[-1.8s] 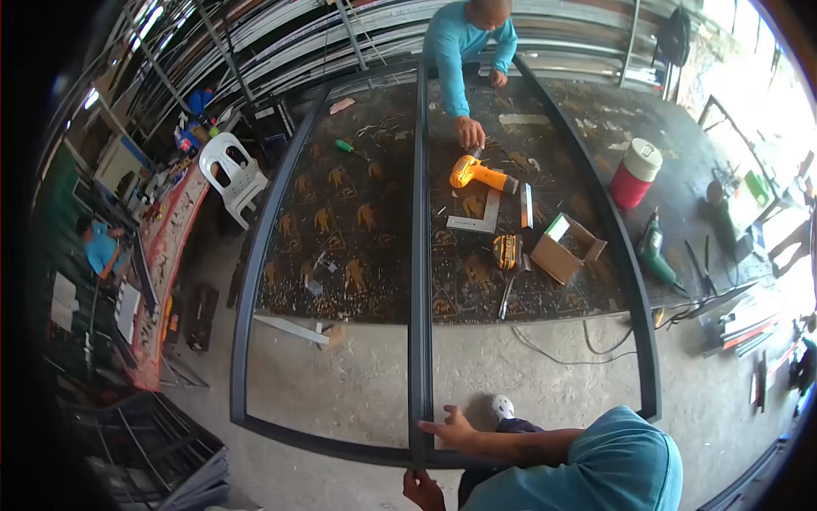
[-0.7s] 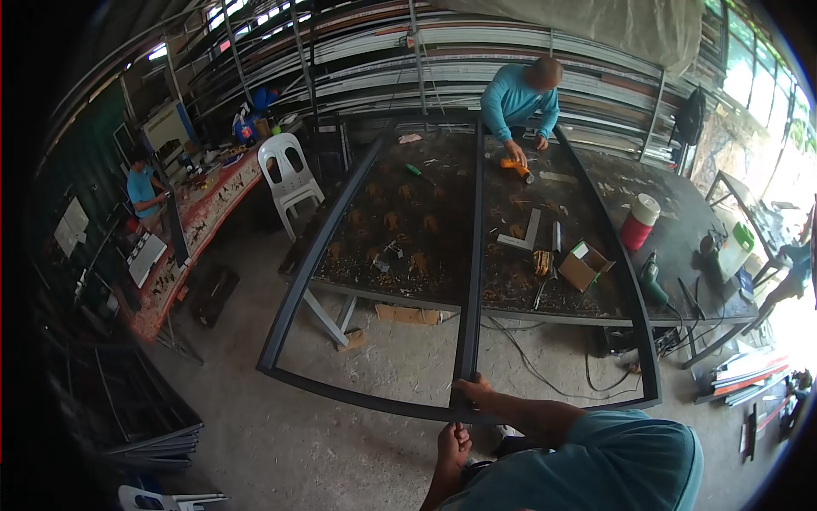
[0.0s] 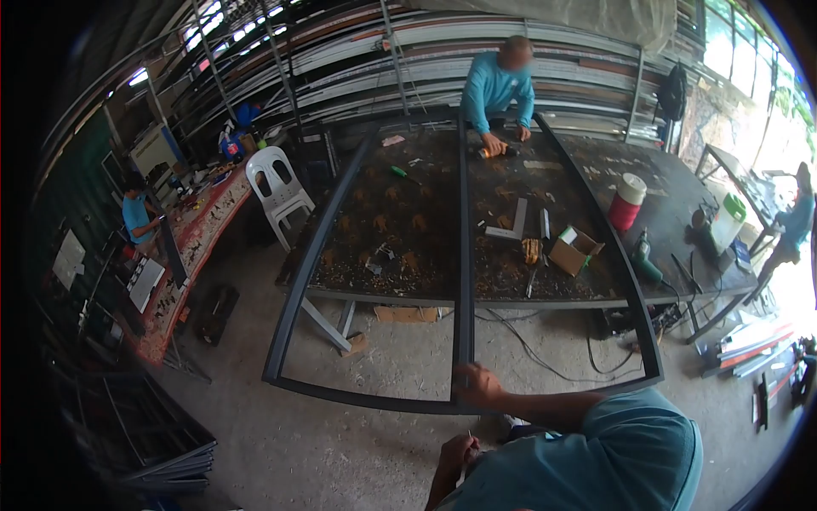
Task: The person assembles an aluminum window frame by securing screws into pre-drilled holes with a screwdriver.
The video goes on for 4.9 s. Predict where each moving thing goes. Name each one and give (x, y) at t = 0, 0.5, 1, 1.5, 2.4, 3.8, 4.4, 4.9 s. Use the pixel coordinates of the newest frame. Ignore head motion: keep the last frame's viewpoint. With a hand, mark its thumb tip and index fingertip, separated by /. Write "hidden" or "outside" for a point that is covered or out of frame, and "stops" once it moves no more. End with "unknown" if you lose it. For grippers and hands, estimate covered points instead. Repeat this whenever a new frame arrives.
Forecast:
black tray of screws: hidden hidden hidden (671, 309) (671, 309) (682, 339) (733, 384) (727, 361)
dark aluminum window frame: (465, 243) (498, 218) stops
left hand: (470, 443)/(475, 445) (524, 424)/(524, 430) (634, 385)/(629, 389) (706, 362)/(699, 365) (714, 278)/(711, 275) (709, 281)/(707, 276) (744, 305)/(742, 297) (702, 359)/(697, 356)
right hand: (458, 386)/(464, 363) (548, 403)/(545, 407) (689, 396)/(685, 395) (718, 369)/(714, 369) (686, 337)/(684, 341) (679, 357)/(681, 355) (726, 417)/(728, 419) (729, 412)/(725, 405)

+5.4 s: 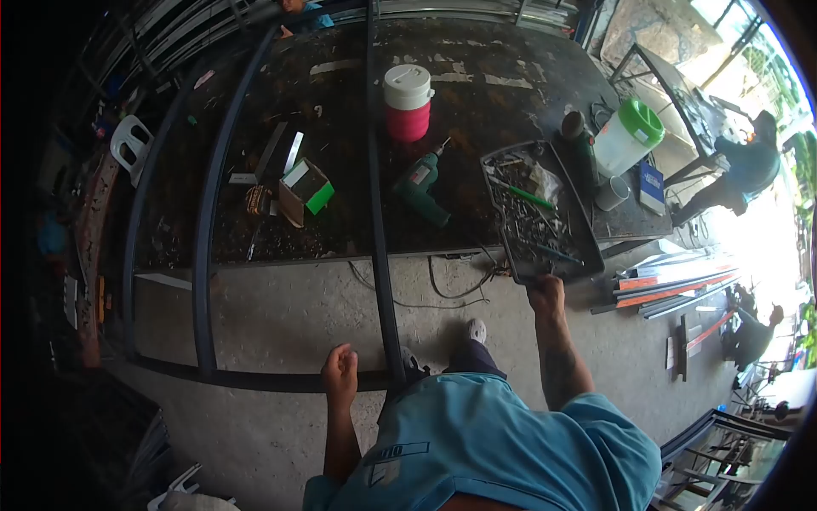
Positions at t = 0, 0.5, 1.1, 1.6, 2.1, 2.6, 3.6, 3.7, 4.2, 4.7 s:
black tray of screws: (540, 212) (502, 148) stops
small metal screw: hidden hidden hidden hidden hidden (485, 231) (368, 315) (363, 315) (237, 277) hidden
left hand: (353, 354)/(348, 347) (393, 332)/(382, 330) (398, 317)/(385, 318) (404, 319)/(392, 319) (421, 290)/(409, 290) (473, 250)/(475, 251) (316, 449)/(322, 447) (296, 450)/(299, 446) (219, 397)/(224, 395) (183, 349)/(186, 353)
right hand: (537, 276)/(535, 262) (502, 198)/(503, 194) (551, 162)/(551, 160) (548, 159)/(546, 161) (543, 156)/(543, 156) (490, 234)/(489, 226) (353, 319)/(352, 307) (351, 315)/(351, 303) (238, 298)/(238, 291) (231, 351)/(229, 342)

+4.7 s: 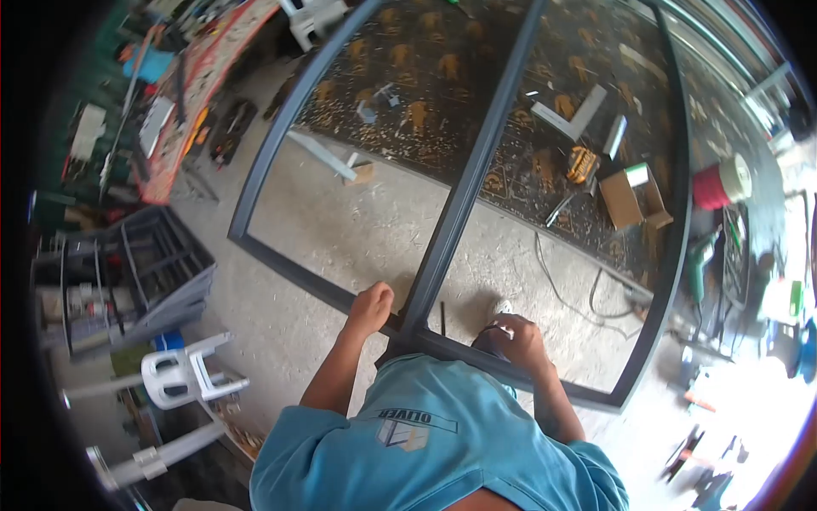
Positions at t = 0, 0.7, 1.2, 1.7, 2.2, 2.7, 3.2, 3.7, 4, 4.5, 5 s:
dark aluminum window frame: (486, 147) (473, 110) (472, 97) (468, 98) (469, 91) (442, 82) (458, 88) stops
left hand: (388, 290)/(385, 294) (393, 329)/(399, 326) (399, 314)/(408, 310) (400, 317)/(409, 313) (382, 280)/(386, 277) (316, 250)/(317, 250) stops
right hand: (497, 335)/(497, 322) (415, 356)/(424, 338) (423, 340)/(427, 332) (425, 337)/(431, 326) (428, 330)/(438, 323) stops

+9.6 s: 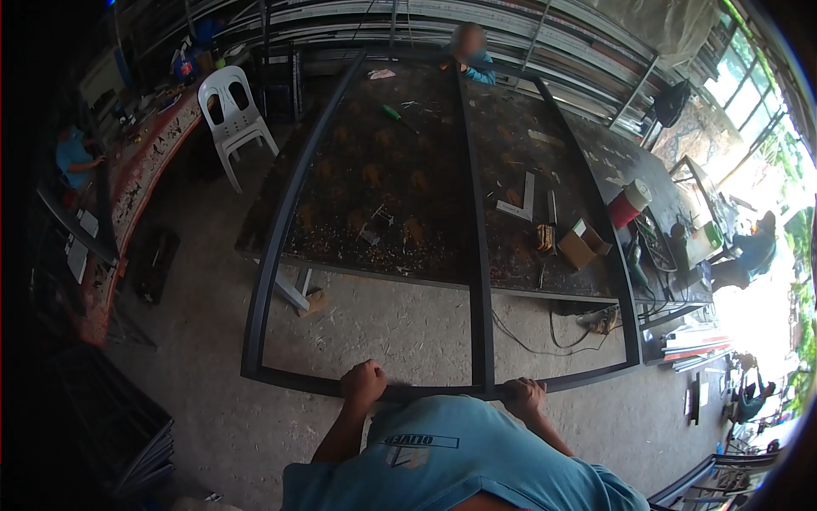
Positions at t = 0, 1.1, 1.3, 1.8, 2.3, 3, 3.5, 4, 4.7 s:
right hand: (505, 393)/(507, 388) (505, 393)/(507, 388) (505, 393)/(506, 388) (505, 392)/(507, 388) (505, 393)/(507, 388) (505, 392)/(506, 388) (505, 392)/(506, 389) (506, 241)/(511, 222) (474, 327)/(498, 302)

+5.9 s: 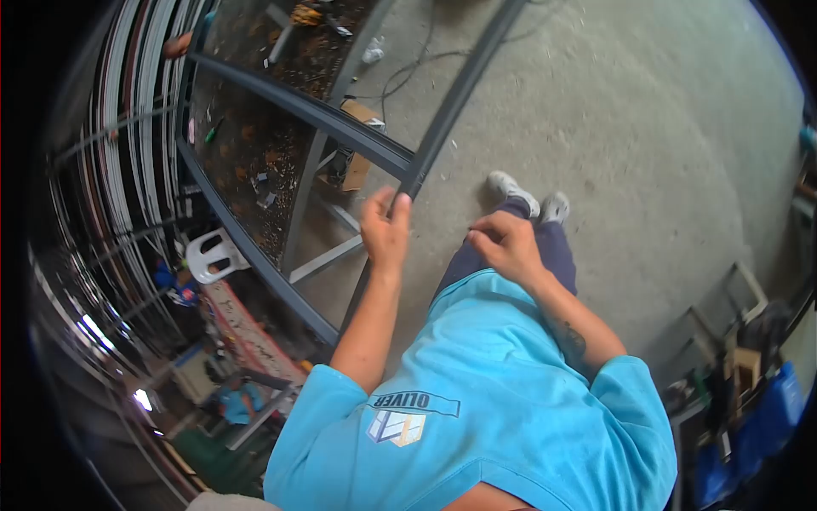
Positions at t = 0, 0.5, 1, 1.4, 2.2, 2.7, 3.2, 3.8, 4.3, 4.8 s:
dark aluminum window frame: (306, 109) (322, 117) (318, 122) (325, 110) (326, 118) (327, 129) (220, 147) (210, 139) (207, 148) (194, 222)
small metal screw: hidden hidden (465, 195) (460, 189) (455, 196) (408, 207) (341, 224) hidden hidden hidden
left hand: (404, 197)/(389, 190) (385, 172)/(398, 171) (384, 174)/(400, 167) (382, 177)/(398, 166) (388, 182)/(398, 169) (385, 179)/(399, 177) (333, 231)/(350, 219) (283, 258)/(286, 257) (313, 360)/(322, 360) (307, 356)/(309, 355)
right hand: (475, 235)/(477, 229) (488, 210)/(488, 209) (467, 201)/(467, 199) (462, 194)/(462, 195) (458, 201)/(460, 201) (451, 205)/(455, 204) (342, 237)/(339, 234) (346, 160)/(332, 137) (343, 161)/(330, 142) (294, 288)/(287, 281)

